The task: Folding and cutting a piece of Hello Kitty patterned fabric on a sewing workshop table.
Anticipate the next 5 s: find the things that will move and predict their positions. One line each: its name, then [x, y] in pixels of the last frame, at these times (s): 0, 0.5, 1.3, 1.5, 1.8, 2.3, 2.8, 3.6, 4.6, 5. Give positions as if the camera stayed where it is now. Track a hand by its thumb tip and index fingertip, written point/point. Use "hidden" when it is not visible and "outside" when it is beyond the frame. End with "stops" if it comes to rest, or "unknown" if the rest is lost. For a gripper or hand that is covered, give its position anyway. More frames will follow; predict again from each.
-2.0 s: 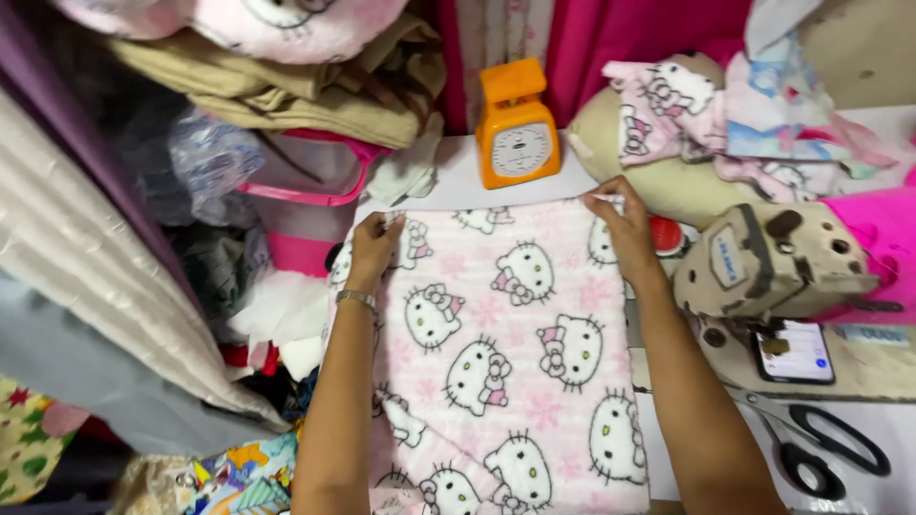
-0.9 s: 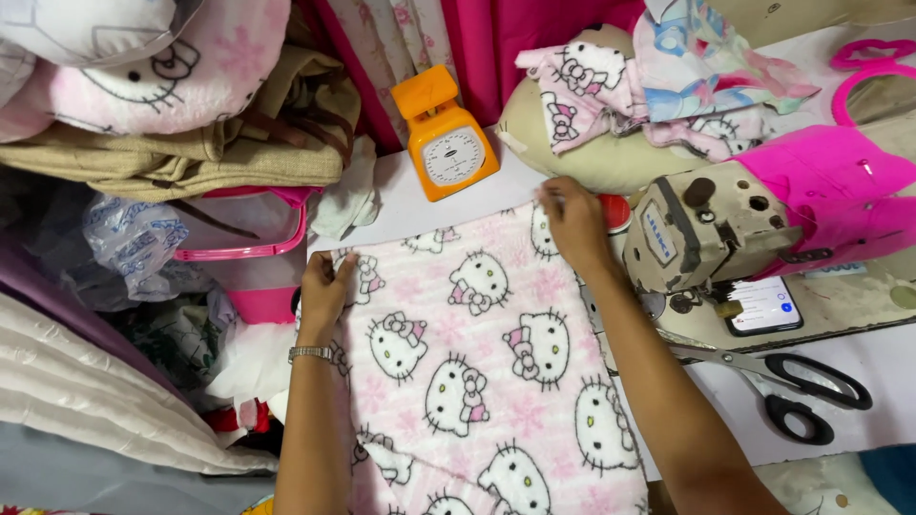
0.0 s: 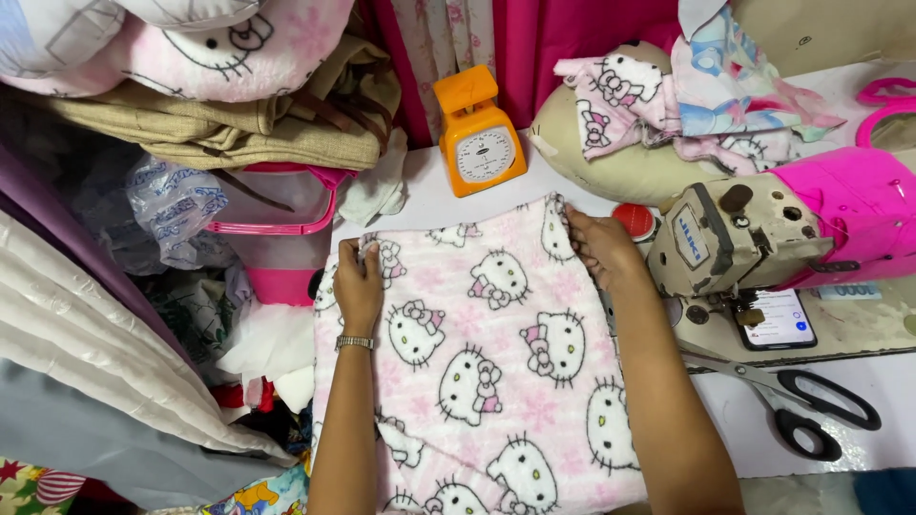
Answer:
square pink Hello Kitty fabric piece: [494, 358] [495, 355] [494, 358] [497, 364] [494, 361] [511, 346] [491, 358] [483, 354] [481, 365] [479, 354]
left hand: [371, 248]/[365, 250] [363, 246]/[359, 245] [372, 249]/[360, 248] [373, 252]/[351, 238] [352, 252]/[330, 235] [434, 281]/[417, 237] [374, 395]/[362, 385] [387, 411]/[373, 441] [396, 403]/[379, 402] [411, 339]/[376, 337]
right hand: [568, 209]/[563, 227] [577, 208]/[568, 212] [569, 208]/[572, 198] [563, 212]/[571, 189] [524, 242]/[536, 213] [521, 240]/[538, 204] [624, 439]/[633, 389] [653, 458]/[625, 463] [661, 460]/[660, 471] [631, 401]/[616, 388]

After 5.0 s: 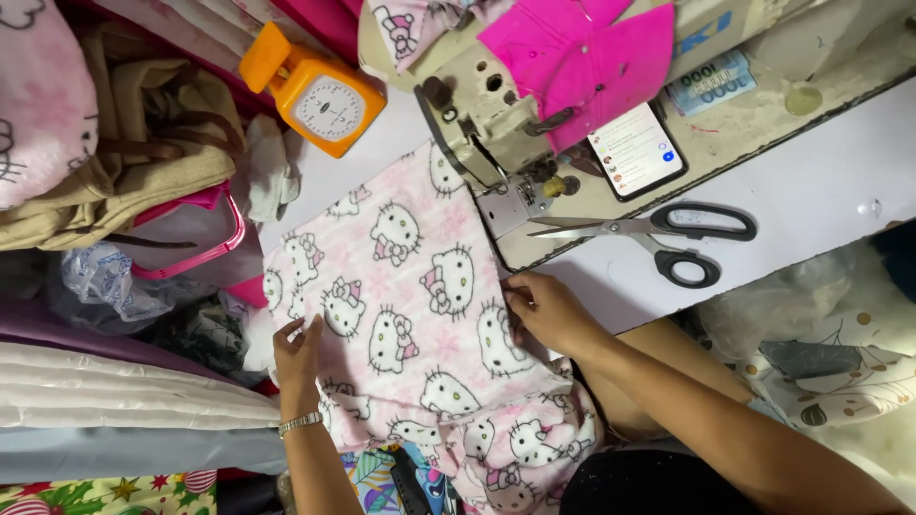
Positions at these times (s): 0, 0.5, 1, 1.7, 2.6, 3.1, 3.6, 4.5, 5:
left hand: [320, 315]/[300, 321] [315, 319]/[313, 322] [314, 318]/[298, 314] [319, 310]/[282, 290] [455, 199]/[443, 156] [443, 182]/[423, 143] [355, 231]/[321, 203] [278, 327]/[249, 306] [338, 291]/[316, 272]
right hand: [503, 305]/[500, 295] [494, 278]/[484, 293] [492, 271]/[483, 281] [496, 266]/[508, 277] [462, 315]/[452, 274] [454, 339]/[457, 280] [415, 331]/[413, 266] [344, 261]/[344, 213] [277, 293]/[273, 266]

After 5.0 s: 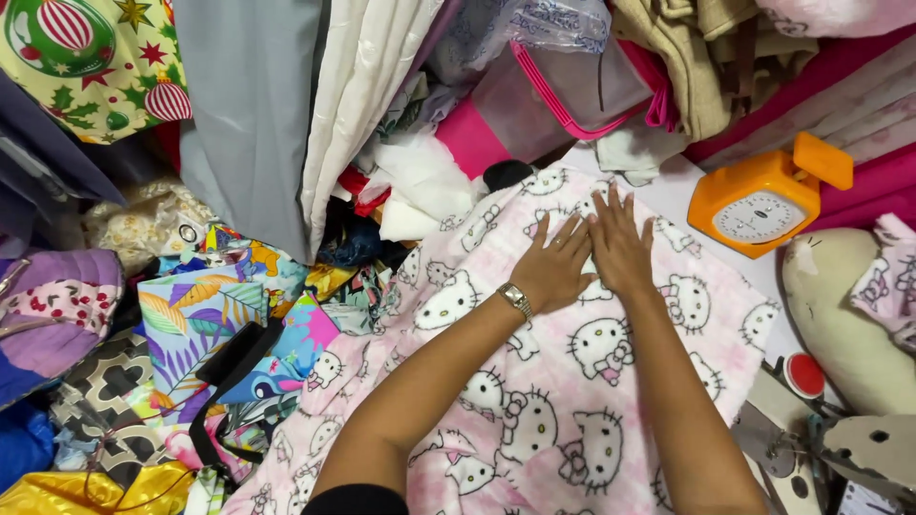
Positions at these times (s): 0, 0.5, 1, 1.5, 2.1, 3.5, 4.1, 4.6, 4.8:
square pink Hello Kitty fabric piece: [623, 343] [623, 343] [623, 343] [611, 365] [602, 360] [620, 376] [663, 376] stops
large pink Hello Kitty fabric: [444, 443] [444, 443] [444, 443] [444, 443] [444, 443] [444, 443] [444, 443] [423, 330] [421, 339]
left hand: [598, 276]/[592, 237] [531, 325]/[512, 269] [471, 374]/[465, 328] [470, 403]/[448, 398] [461, 401]/[444, 396] [463, 396]/[441, 372] [552, 260]/[541, 221] [534, 192]/[532, 197] [536, 155]/[536, 140]
right hand: [588, 216]/[595, 193] [587, 217]/[596, 192] [586, 220]/[597, 193] [694, 417]/[681, 409] outside outside [681, 361]/[705, 336] [653, 331]/[683, 309] [652, 331]/[686, 309]

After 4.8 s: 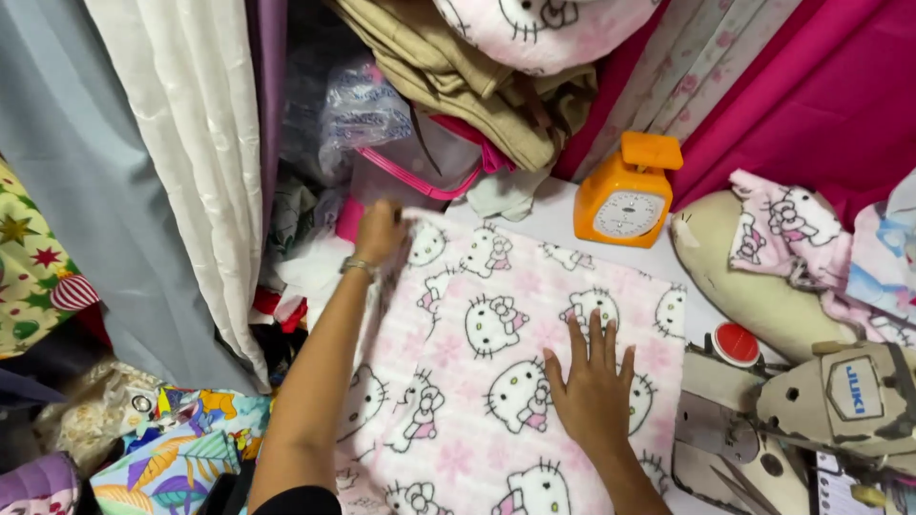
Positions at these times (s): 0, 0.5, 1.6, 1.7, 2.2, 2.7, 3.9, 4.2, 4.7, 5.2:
square pink Hello Kitty fabric piece: [537, 401] [537, 401] [537, 401] [537, 401] [537, 391] [538, 375] stops
large pink Hello Kitty fabric: [369, 429] outside outside outside outside outside outside outside outside outside
black-handled scissors: [744, 489] [744, 489] [744, 489] [744, 489] [744, 489] [744, 489] [744, 489] [744, 489] outside outside
left hand: [411, 223]/[407, 209] [488, 304]/[481, 273] [412, 352]/[403, 321] [322, 452]/[315, 437] [366, 500]/[366, 500] [368, 495]/[353, 486] [555, 498]/[546, 429] [468, 463]/[461, 416] outside outside
right hand: [544, 353]/[572, 320] [565, 345]/[597, 314] [659, 453]/[641, 440] outside outside outside outside outside/[604, 485] outside outside

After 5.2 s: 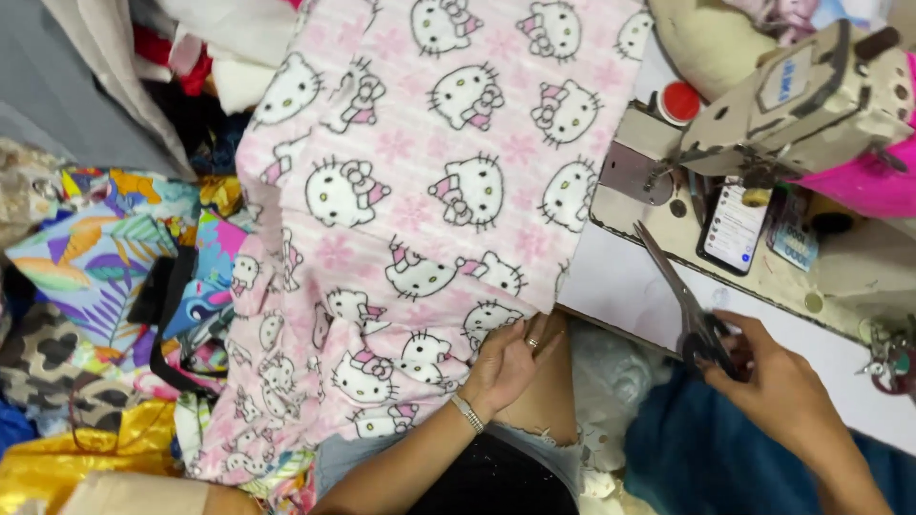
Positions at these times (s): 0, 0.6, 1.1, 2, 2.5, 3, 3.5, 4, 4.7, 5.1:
large pink Hello Kitty fabric: [358, 336] [346, 336] stops
black-handled scissors: [691, 312] [654, 387] [620, 360] [608, 353] [594, 347] [587, 340] [576, 337] [581, 332] [586, 335] [590, 333]
right hand: [705, 368]/[716, 316] [674, 445]/[642, 390] [617, 402]/[599, 357] [596, 386]/[592, 357] [581, 383]/[578, 357] [574, 374]/[570, 349] [561, 373]/[563, 346] [564, 370]/[567, 350] [576, 368]/[574, 353] [585, 366]/[583, 356]

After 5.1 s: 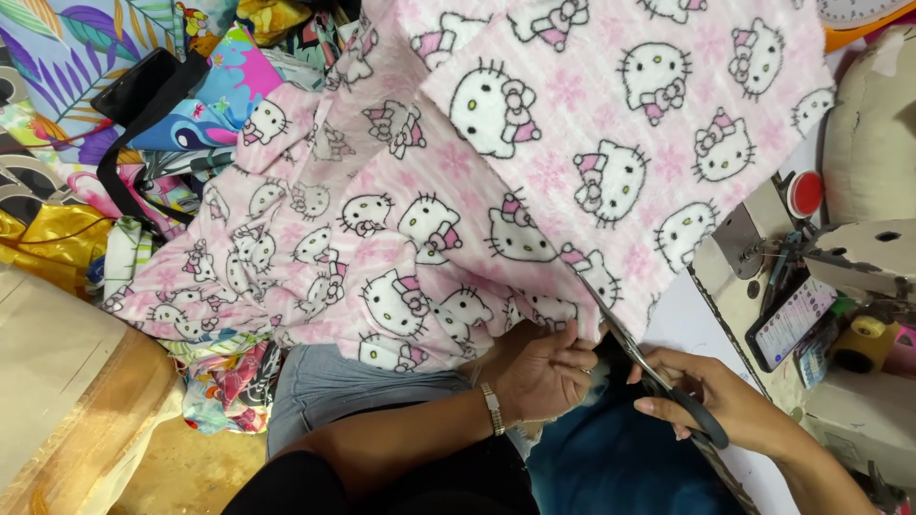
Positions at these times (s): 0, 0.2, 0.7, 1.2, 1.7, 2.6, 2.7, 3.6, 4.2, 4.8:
black-handled scissors: [647, 372] [649, 379] [647, 379] [637, 371] [641, 367] [641, 365] [644, 367] [644, 365] [634, 352] [629, 346]
left hand: [574, 324]/[575, 331] [571, 325]/[561, 330] [572, 319]/[568, 326] [591, 334]/[593, 331] [597, 338]/[588, 332] [593, 330]/[586, 327] [594, 330]/[606, 323] [588, 315]/[592, 323] [596, 329]/[620, 322] [594, 330]/[592, 332]
right hand: [635, 403]/[629, 389] [636, 412]/[632, 402] [630, 405]/[624, 389] [612, 391]/[606, 373] [619, 389]/[609, 367] [619, 388]/[629, 382] [620, 390]/[628, 381] [620, 390]/[629, 379] [610, 378]/[617, 375] [603, 371]/[614, 364]

